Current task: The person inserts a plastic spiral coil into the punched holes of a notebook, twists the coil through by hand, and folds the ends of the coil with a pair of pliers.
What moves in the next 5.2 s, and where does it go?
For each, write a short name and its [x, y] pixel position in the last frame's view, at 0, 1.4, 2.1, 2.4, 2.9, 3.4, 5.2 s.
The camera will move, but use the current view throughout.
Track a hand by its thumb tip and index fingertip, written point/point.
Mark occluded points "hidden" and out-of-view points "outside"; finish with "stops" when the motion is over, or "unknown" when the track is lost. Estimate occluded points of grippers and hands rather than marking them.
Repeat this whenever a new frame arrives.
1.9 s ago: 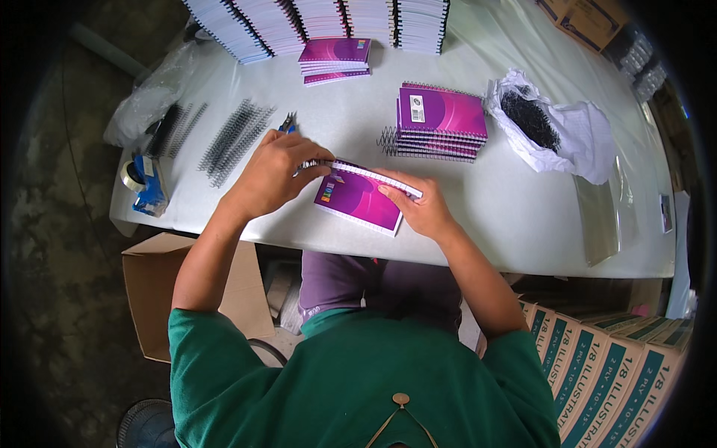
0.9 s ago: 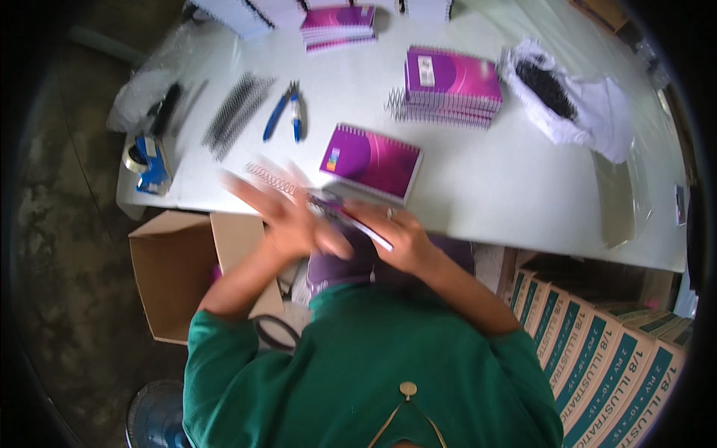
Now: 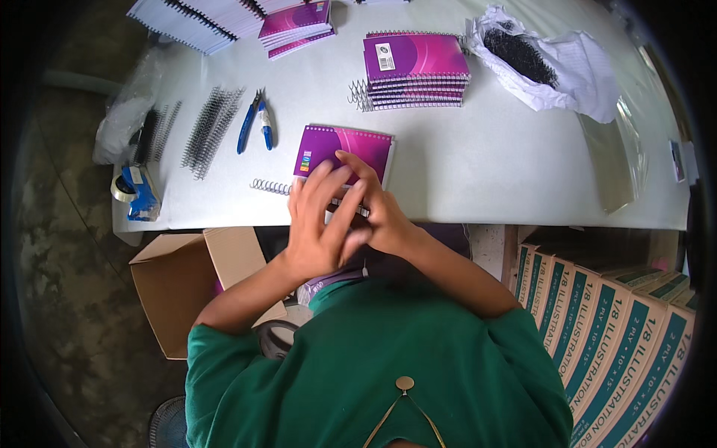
purple notebook: [333, 204] [412, 53] stops
purple notebook: [344, 155] [344, 155] [390, 218] [367, 165] [369, 145] [365, 141] [342, 216]
black spiral coil: [297, 193] [413, 32] stops
black spiral coil: hidden hidden hidden hidden [215, 130] [295, 138] [292, 189]
left hand: [370, 235]/[364, 196] [384, 53]/[369, 62] [356, 215]/[373, 165] [328, 171]/[322, 129] [229, 126]/[217, 117] [306, 134]/[306, 152] [357, 245]/[302, 179]
right hand: [336, 214]/[345, 150] [462, 48]/[460, 51] [410, 224]/[401, 233] [394, 175]/[391, 149] [387, 149]/[372, 129] [381, 148]/[370, 126] [363, 222]/[340, 197]

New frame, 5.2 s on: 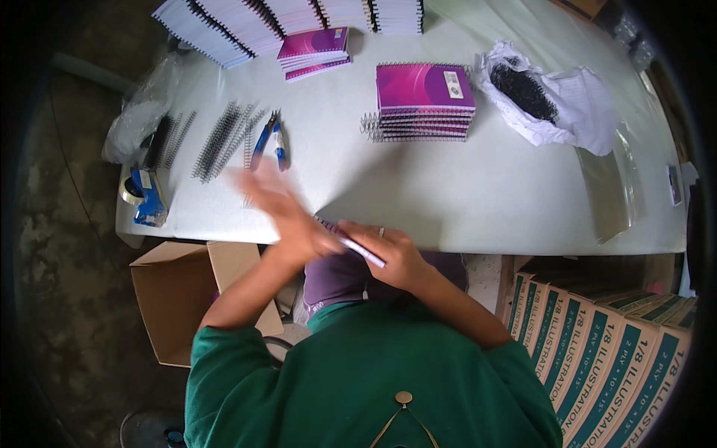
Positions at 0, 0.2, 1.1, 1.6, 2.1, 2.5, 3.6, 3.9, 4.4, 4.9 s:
purple notebook: [348, 241] [347, 237] [363, 195] [430, 132] [423, 85] [425, 85] [452, 106] stops
purple notebook: [314, 44] [314, 44] [314, 44] [314, 44] [314, 44] [314, 44] [314, 44] [312, 48] [385, 180] [394, 175]
black spiral coil: [305, 212] [308, 218] [342, 185] [413, 122] [428, 65] [427, 64] [458, 84] stops
black spiral coil: [248, 157] [248, 157] [248, 157] [248, 157] [248, 157] [248, 157] [248, 157] [249, 160] [250, 165] [325, 172]
white bag of black coil clippings: [541, 101] [541, 101] [541, 101] [541, 101] [541, 101] [541, 101] [589, 141] [581, 135] stops
stack of purple spiral notebooks: [421, 116] [421, 116] [421, 116] [421, 116] [418, 118] [422, 116] [446, 137] stops
left hand: [360, 268]/[313, 203] [372, 263]/[349, 224] [386, 219]/[398, 201] [381, 131]/[376, 107] [369, 81]/[367, 93] [375, 95]/[377, 99] [330, 57]/[322, 41] [308, 66]/[302, 61] [252, 134]/[238, 136] [341, 179]/[339, 167]
right hand: [366, 247]/[348, 222] [363, 242]/[347, 216] [372, 215]/[365, 195] [440, 148]/[439, 129] [450, 99]/[465, 89] [459, 89]/[466, 79] [573, 172]/[583, 156] [477, 190]/[482, 164] [400, 189]/[388, 169] [403, 185]/[393, 165]

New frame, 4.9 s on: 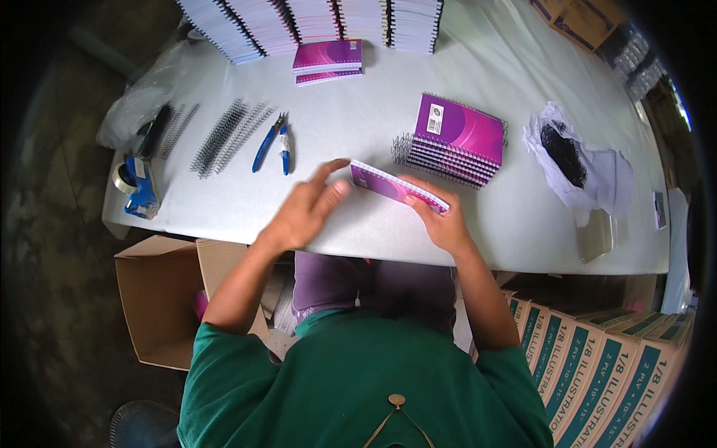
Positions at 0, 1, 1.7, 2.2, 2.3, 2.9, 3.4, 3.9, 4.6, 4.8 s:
purple notebook: [398, 188] [387, 211] [383, 239] [377, 241] [373, 232] [366, 218] [365, 212] [364, 211] [373, 203] [372, 199]
black spiral coil: [334, 179] [341, 184] [315, 195] [314, 199] [327, 208] [341, 203] [339, 201] [343, 196] [348, 189] [358, 186]
left hand: [349, 188]/[345, 176] [367, 229]/[351, 165] [364, 291]/[350, 227] [374, 282]/[361, 219] [378, 292]/[373, 232] [394, 263]/[393, 213] [407, 200]/[386, 196] [414, 236]/[396, 160] [373, 198]/[378, 184] [378, 197]/[380, 184]
right hand: [406, 198]/[398, 179] [399, 217]/[391, 193] [382, 243]/[370, 220] [369, 247]/[363, 212] [369, 243]/[370, 199] [365, 237]/[388, 176] [366, 222]/[362, 212] [367, 228]/[359, 207] [378, 204]/[373, 200] [379, 204]/[371, 197]

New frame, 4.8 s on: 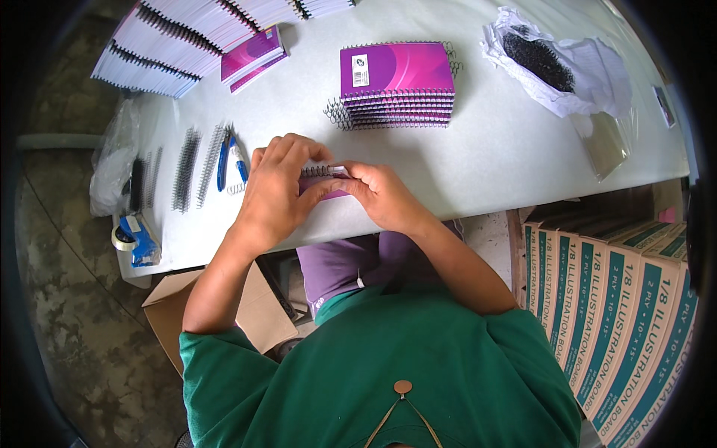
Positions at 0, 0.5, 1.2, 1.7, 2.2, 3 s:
purple notebook: [317, 183] [319, 183] [324, 181] [325, 189] [367, 30] [392, 65]
black spiral coil: [300, 174] [300, 185] [297, 179] [290, 188] outside [391, 39]
left hand: [328, 177]/[324, 162] [326, 186]/[322, 166] [336, 194]/[322, 174] [329, 191]/[327, 175] [362, 65]/[335, 33] [258, 60]/[249, 43]
right hand: [339, 181]/[330, 176] [334, 188]/[326, 177] [335, 189]/[327, 177] [334, 193]/[325, 181] [471, 64]/[470, 35] [452, 83]/[470, 74]

